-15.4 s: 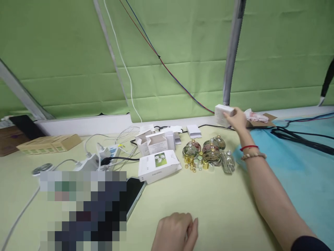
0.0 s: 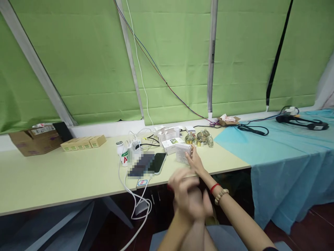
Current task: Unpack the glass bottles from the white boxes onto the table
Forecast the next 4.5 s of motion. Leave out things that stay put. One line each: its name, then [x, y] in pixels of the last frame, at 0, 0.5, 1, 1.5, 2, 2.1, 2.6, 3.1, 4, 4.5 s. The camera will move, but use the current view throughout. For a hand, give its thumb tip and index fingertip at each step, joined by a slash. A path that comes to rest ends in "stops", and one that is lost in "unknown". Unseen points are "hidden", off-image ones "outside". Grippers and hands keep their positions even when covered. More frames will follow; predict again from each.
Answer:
small white cardboard box: [183, 153] [183, 151] [183, 151] [184, 152] [188, 149] [188, 148] [184, 149] [185, 152] [188, 151] [185, 152]
left hand: [196, 169]/[189, 158] [189, 154]/[178, 143] [188, 155]/[179, 146] [188, 155]/[181, 147] [189, 156]/[187, 148] [189, 156]/[186, 147] [189, 155]/[178, 142] [186, 161]/[185, 144] [186, 159]/[189, 146] [182, 157]/[187, 144]
right hand: [186, 152]/[188, 145] [190, 151]/[189, 145] [188, 152]/[187, 149] [188, 154]/[184, 147] [188, 153]/[190, 147] [188, 153]/[190, 147] [188, 152]/[187, 150] [192, 149]/[189, 153] [189, 152]/[190, 156] [193, 148]/[193, 151]

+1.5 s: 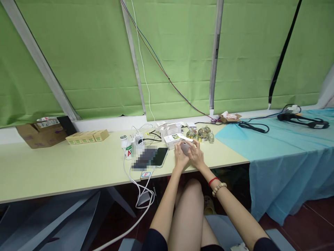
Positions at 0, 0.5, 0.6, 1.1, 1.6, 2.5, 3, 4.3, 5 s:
small white cardboard box: [186, 146] [190, 144] [190, 143] [186, 144] [187, 147] [189, 146] [186, 147] [176, 147] [176, 147]
left hand: [189, 149]/[183, 142] [190, 151]/[188, 142] [190, 150]/[188, 142] [190, 150]/[180, 137] [187, 156]/[187, 139] [187, 153]/[190, 141] [183, 152]/[189, 139] [195, 153]/[192, 146] [192, 149]/[192, 143]
right hand: [189, 148]/[186, 141] [189, 148]/[191, 142] [189, 148]/[192, 142] [189, 146]/[189, 145] [193, 144]/[190, 148] [191, 147]/[191, 151] [194, 143]/[194, 146] [195, 143]/[194, 142] [194, 143]/[192, 143]

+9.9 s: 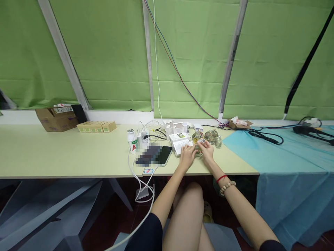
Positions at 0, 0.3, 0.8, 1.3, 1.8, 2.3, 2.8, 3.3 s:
small silver bottle cap: [202, 143] [203, 143] [208, 146] stops
right hand: [197, 142]/[200, 139] [200, 142]/[202, 139] [203, 147]/[205, 145] [204, 147]/[206, 145] stops

